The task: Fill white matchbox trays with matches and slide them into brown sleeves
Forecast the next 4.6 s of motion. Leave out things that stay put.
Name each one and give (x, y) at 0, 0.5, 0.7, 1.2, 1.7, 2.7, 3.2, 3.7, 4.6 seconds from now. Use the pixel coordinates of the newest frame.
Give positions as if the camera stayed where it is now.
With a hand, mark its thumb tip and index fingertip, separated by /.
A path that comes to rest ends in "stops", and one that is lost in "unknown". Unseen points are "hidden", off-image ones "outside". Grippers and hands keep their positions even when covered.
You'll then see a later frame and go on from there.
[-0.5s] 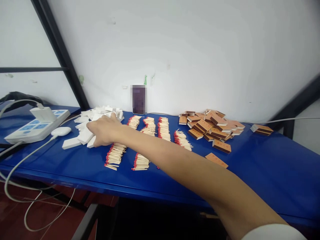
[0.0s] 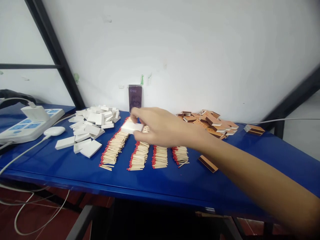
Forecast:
white matchbox tray: (133, 127) (183, 179) (176, 179) (119, 179) (125, 182) (126, 192) (130, 193) (131, 191) (136, 186)
red-tipped match: hidden hidden hidden hidden hidden hidden (143, 173) (143, 176) (137, 192)
right hand: (137, 132)/(136, 127) (188, 174)/(184, 183) (181, 171)/(180, 186) (153, 172)/(154, 177) (144, 175)/(146, 178) (142, 177)/(145, 178) (147, 172)/(147, 175) (149, 176)/(149, 179) (143, 181)/(141, 186)

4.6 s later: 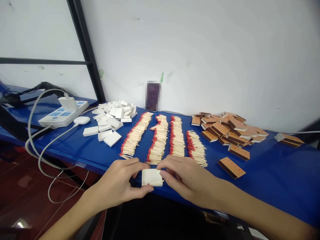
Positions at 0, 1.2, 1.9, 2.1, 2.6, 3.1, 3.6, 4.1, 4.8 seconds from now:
white matchbox tray: (152, 177) (149, 179) (149, 181) (149, 182) (147, 185) (147, 187) (150, 176) (149, 175) (149, 179)
red-tipped match: (154, 183) (148, 186) (148, 188) (148, 188) (146, 192) (146, 195) (149, 183) hidden hidden
red-tipped match: hidden hidden (154, 167) (154, 167) (153, 171) (153, 171) (156, 163) (149, 179) hidden
left hand: (151, 185)/(150, 172) (147, 186)/(150, 172) (147, 189)/(149, 175) (147, 190)/(149, 175) (146, 191)/(149, 177) (143, 193)/(146, 181) (147, 182)/(147, 169) (146, 179)/(151, 164) (147, 186)/(148, 172)
right hand: (161, 173)/(158, 177) (163, 187)/(152, 183) (172, 184)/(168, 191) (169, 179)/(168, 184) (165, 175)/(164, 178) (161, 168)/(161, 172) (164, 163)/(163, 169) (159, 179)/(158, 182) (164, 167)/(159, 169)

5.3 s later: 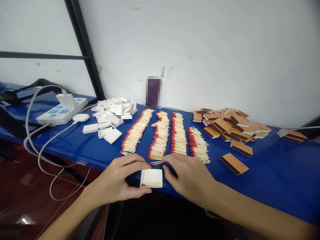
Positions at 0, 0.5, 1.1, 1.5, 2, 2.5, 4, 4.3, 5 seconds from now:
white matchbox tray: (151, 178) (151, 179) (149, 179) (145, 181) (146, 181) (149, 180) stops
red-tipped match: (158, 164) (158, 165) (151, 182) (144, 186) hidden hidden hidden hidden hidden
red-tipped match: (156, 162) (156, 163) (156, 163) (156, 163) (156, 164) (156, 163) (149, 178) stops
left hand: (150, 187)/(151, 170) (150, 187)/(151, 171) (149, 189)/(148, 174) (144, 189)/(144, 174) (144, 189)/(144, 175) (147, 190)/(145, 176) (147, 186)/(145, 174) stops
right hand: (167, 165)/(164, 166) (168, 163)/(169, 169) (163, 175)/(161, 182) (165, 172)/(163, 175) (167, 163)/(163, 170) (167, 166)/(159, 168) (162, 162)/(163, 165) (163, 162)/(162, 163) (165, 163)/(165, 168)

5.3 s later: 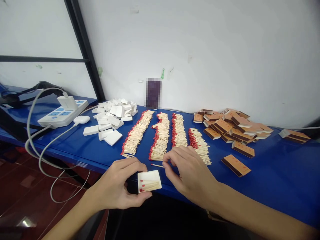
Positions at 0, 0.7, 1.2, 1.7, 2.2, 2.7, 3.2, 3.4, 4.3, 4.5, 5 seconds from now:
white matchbox tray: (150, 181) (150, 176) (150, 177) (150, 177) (150, 178) (150, 173) stops
red-tipped match: (158, 165) (150, 174) hidden hidden hidden hidden hidden hidden hidden hidden hidden
red-tipped match: hidden hidden hidden hidden (156, 168) (150, 171) hidden hidden hidden hidden hidden
left hand: (148, 189)/(147, 177) (150, 182)/(147, 171) (150, 183)/(147, 173) (149, 184)/(148, 173) (149, 186)/(147, 174) (150, 179)/(148, 168) (150, 181)/(149, 170) stops
right hand: (167, 161)/(167, 167) (161, 170)/(162, 175) (165, 161)/(163, 164) (163, 166)/(164, 169) (163, 170)/(165, 173) (160, 167)/(161, 173) (164, 161)/(163, 163) (164, 162)/(163, 163) (165, 161)/(161, 164) (165, 160)/(163, 164) (163, 163)/(162, 166)

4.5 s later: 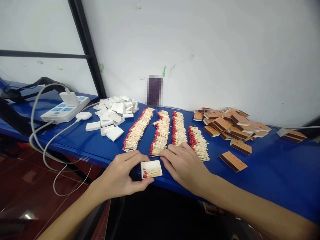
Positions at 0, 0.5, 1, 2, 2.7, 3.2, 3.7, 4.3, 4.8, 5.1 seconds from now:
white matchbox tray: (151, 169) (151, 170) (151, 169) (153, 166) (152, 171) (151, 168) (152, 169) (152, 173) (152, 175) (152, 177)
left hand: (151, 174)/(150, 165) (150, 174)/(150, 166) (150, 174)/(150, 166) (151, 176)/(150, 161) (152, 177)/(150, 167) (154, 178)/(149, 162) (154, 178)/(150, 163) (154, 182)/(151, 168) (154, 185)/(152, 169) (154, 187)/(151, 171)
right hand: (165, 156)/(162, 159) (163, 158)/(162, 161) (163, 155)/(163, 159) (166, 156)/(166, 161) (160, 164)/(161, 169) (159, 171)/(156, 169) (163, 162)/(160, 162) (166, 158)/(166, 162) stops

